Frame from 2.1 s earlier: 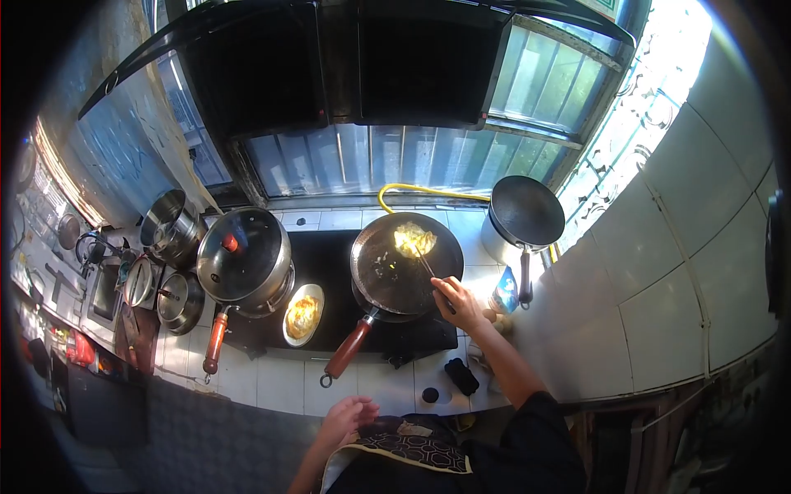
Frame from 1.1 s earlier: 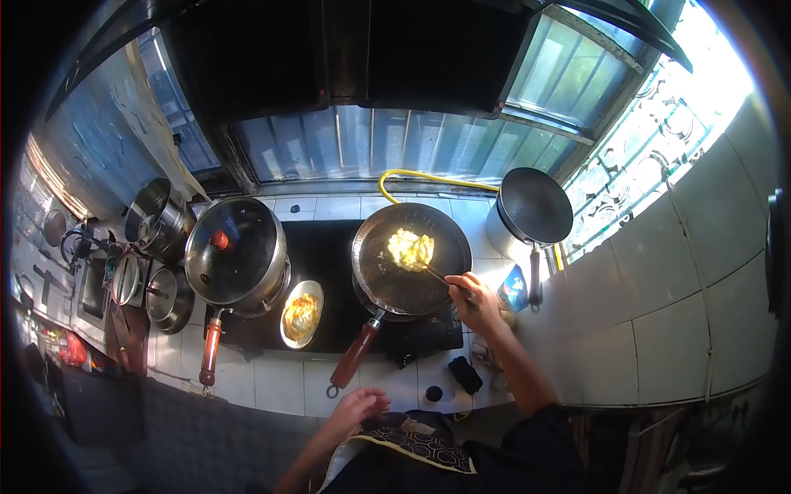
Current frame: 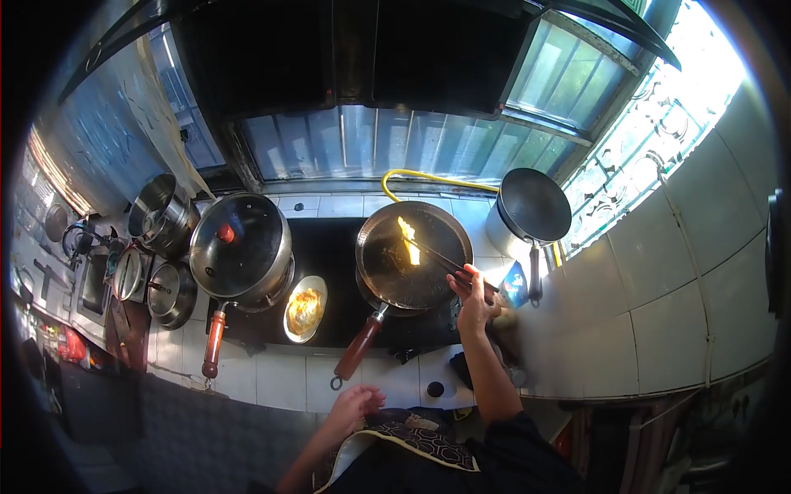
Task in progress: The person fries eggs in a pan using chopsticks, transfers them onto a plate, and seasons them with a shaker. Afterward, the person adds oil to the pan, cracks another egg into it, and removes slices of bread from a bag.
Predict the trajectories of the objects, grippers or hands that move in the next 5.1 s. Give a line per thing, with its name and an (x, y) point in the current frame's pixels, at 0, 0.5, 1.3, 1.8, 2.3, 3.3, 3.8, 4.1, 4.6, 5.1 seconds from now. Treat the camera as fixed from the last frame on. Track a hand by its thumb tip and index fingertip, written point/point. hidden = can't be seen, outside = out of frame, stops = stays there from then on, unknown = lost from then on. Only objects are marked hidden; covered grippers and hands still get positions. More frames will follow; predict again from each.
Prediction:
pair of dark chopsticks: (450, 264) (453, 274) (443, 270) (443, 269) (429, 276) (441, 259) (443, 256) (442, 257) (450, 267) (450, 273)
fried egg: (409, 242) (393, 258) (413, 251) (416, 251) (416, 249) (417, 253) (423, 254) stops
right hand: (478, 273)/(467, 267) (473, 277)/(463, 273) (461, 276)/(455, 270) (463, 274)/(456, 269) (436, 279)/(434, 274) (457, 262)/(451, 258) (459, 256)/(451, 254) (455, 256)/(448, 255) (462, 266)/(457, 264) (465, 273)/(459, 270)

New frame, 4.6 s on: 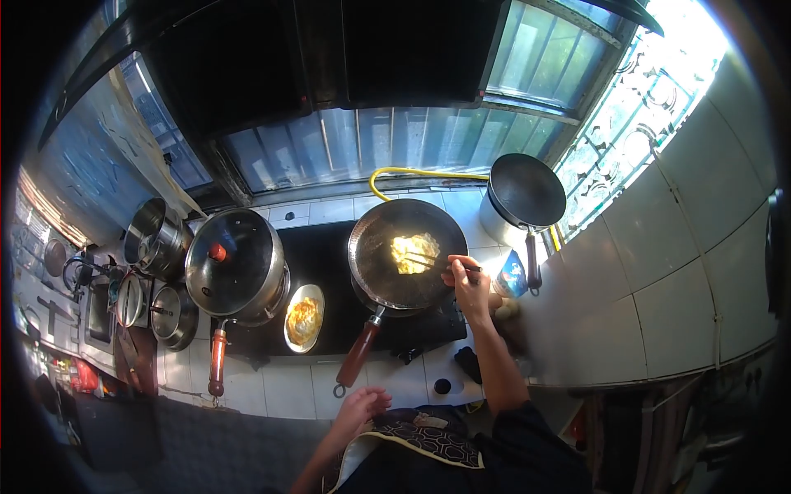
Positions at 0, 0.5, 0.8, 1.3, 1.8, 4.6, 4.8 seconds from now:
pair of dark chopsticks: (442, 264) (443, 269) (450, 270) (468, 272) (425, 281) (426, 298) (426, 298)
left hand: (373, 395)/(381, 391) (374, 395)/(382, 392) (371, 396)/(380, 392) (370, 407)/(379, 402) (355, 433)/(364, 432) (390, 467)/(393, 462) (386, 463)/(390, 457)
right hand: (455, 262)/(449, 260) (458, 268)/(452, 266) (464, 268)/(458, 265) (481, 280)/(477, 277) (423, 321)/(426, 301) (478, 402)/(488, 399) (454, 340)/(463, 318)

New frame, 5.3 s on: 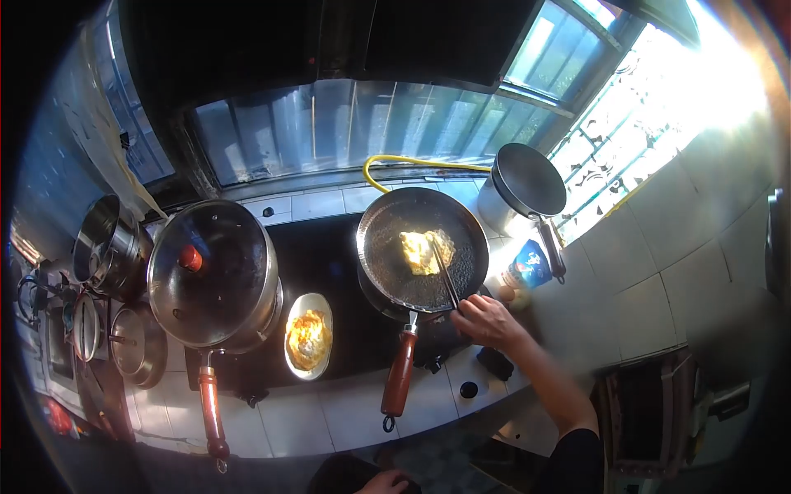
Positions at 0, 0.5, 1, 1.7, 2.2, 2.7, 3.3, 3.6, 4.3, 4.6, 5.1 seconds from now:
pair of dark chopsticks: (449, 282) (499, 281) (471, 261) (485, 249) (477, 291) (498, 286) (469, 265) (475, 254) (479, 258) (462, 282) (454, 306)
fried egg: (426, 251) (426, 251) (421, 247) (429, 236) (420, 258) (421, 258) (414, 255) (422, 245) (400, 236) (376, 279) (358, 308)
white oval plate: (308, 336) (308, 336) (308, 336) (310, 330) (312, 329) (313, 329) (318, 335) (324, 334) (389, 265) (375, 290) (356, 321)
left hand: (411, 483)/(408, 474) (374, 456)/(376, 449) (301, 381)/(295, 373) (302, 363)/(298, 366) (301, 363)/(300, 362) (301, 363)/(300, 362) (299, 365)/(304, 365) (302, 364)/(308, 365) (367, 301)/(369, 304) (350, 335)/(354, 326) (325, 365)/(326, 357)
right hand: (462, 329)/(455, 316) (531, 293)/(526, 287) (513, 274)/(505, 271) (532, 262)/(522, 260) (511, 294)/(498, 289) (522, 292)/(520, 285) (500, 271)/(495, 270) (517, 265)/(509, 261) (546, 275)/(531, 270) (520, 292)/(507, 287) (519, 303)/(501, 299)

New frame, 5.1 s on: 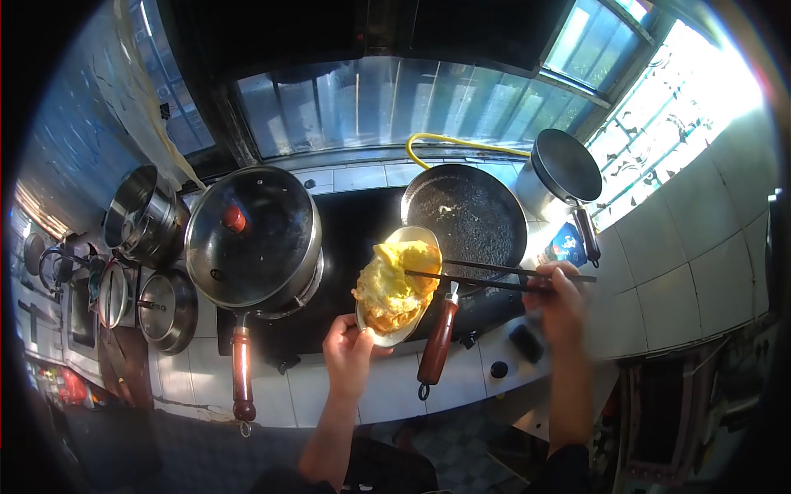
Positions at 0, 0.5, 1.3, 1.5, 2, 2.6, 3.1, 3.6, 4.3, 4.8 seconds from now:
pair of dark chopsticks: (497, 275) (513, 266) (599, 421) hidden hidden hidden hidden hidden (651, 180) (635, 168)
fried egg: (403, 273) (353, 287) stops
white oval plate: (400, 285) (353, 302) stops
large oil bottle with yellow top: hidden hidden (533, 384) (533, 384) (501, 387) (485, 404) (510, 450) (567, 401) (531, 294) (520, 291)
left hand: (367, 327)/(367, 320) (343, 340)/(343, 332) (366, 383)/(355, 377) (417, 451)/(409, 442) (417, 465)/(418, 455) (423, 469)/(419, 456) (469, 465)/(464, 432) (504, 427)/(532, 368) unknown
right hand: (561, 273)/(544, 268) (515, 293)/(518, 281) (602, 427)/(594, 421) (532, 404)/(529, 405) (488, 386)/(493, 383) (483, 408)/(483, 406) (530, 464)/(528, 458) (630, 431)/(622, 413) (535, 220)/(539, 222) (522, 207)/(522, 213)

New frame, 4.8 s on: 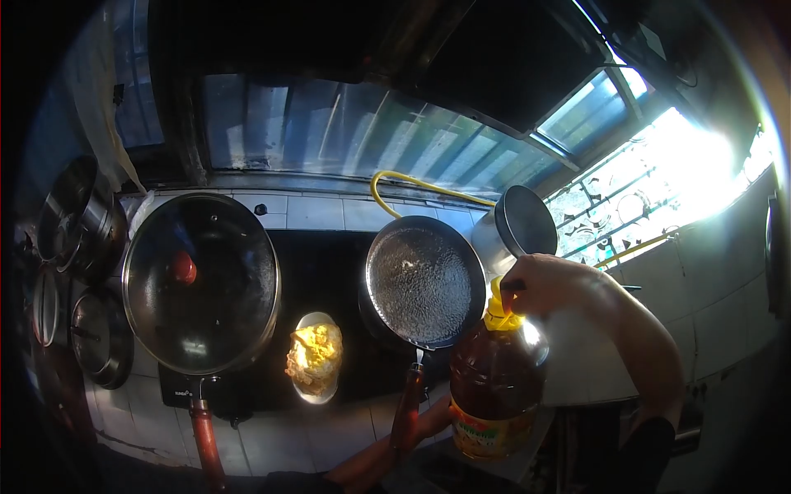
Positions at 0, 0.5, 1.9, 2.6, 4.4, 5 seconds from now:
pair of dark chopsticks: (627, 288) (622, 279) hidden hidden hidden (510, 469)
large oil bottle with yellow top: (497, 375) (494, 373) (505, 371) (534, 422) hidden (443, 431)
right hand: (514, 304)/(510, 306) (511, 295)/(501, 298) (532, 301)/(519, 302) (607, 406)/(600, 400) unknown

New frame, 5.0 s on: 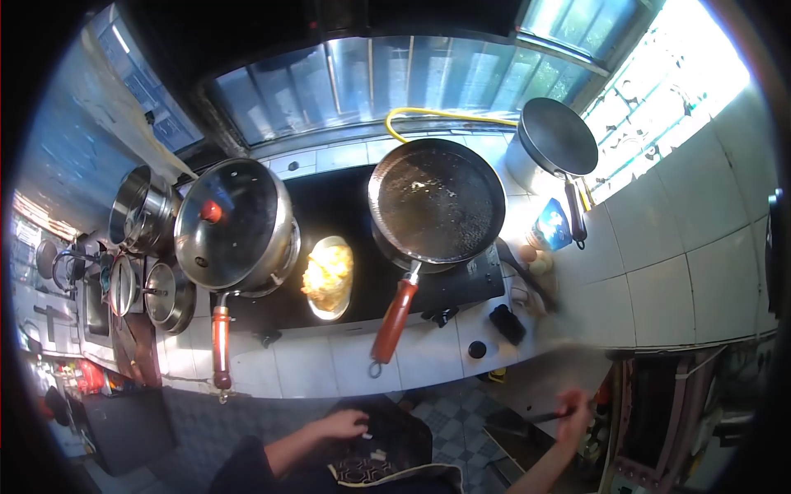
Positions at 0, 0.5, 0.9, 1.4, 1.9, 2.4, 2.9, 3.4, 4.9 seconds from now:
pair of dark chopsticks: (535, 420) (491, 305) (290, 354) (344, 336) (357, 338) (358, 317) (454, 133) (446, 157) (441, 132)
pale green egg: (538, 267) (538, 267) (538, 267) (540, 266) (528, 266) (505, 222) (448, 196) (426, 194) (441, 177)
left hand: (365, 430)/(366, 417) (358, 405)/(368, 393) (332, 404)/(389, 376) (390, 361)/(413, 362) (410, 365)/(424, 362) (413, 347)/(425, 342) (450, 202)/(449, 183) (432, 199)/(422, 183) (422, 176)/(406, 147)
right hand: (585, 391)/(570, 389) (526, 363)/(516, 347) (347, 435)/(345, 434) (541, 268)/(554, 267) (528, 263)/(539, 260) (502, 231)/(515, 208) (462, 181)/(450, 187) (432, 197)/(431, 186) (459, 184)/(449, 164)

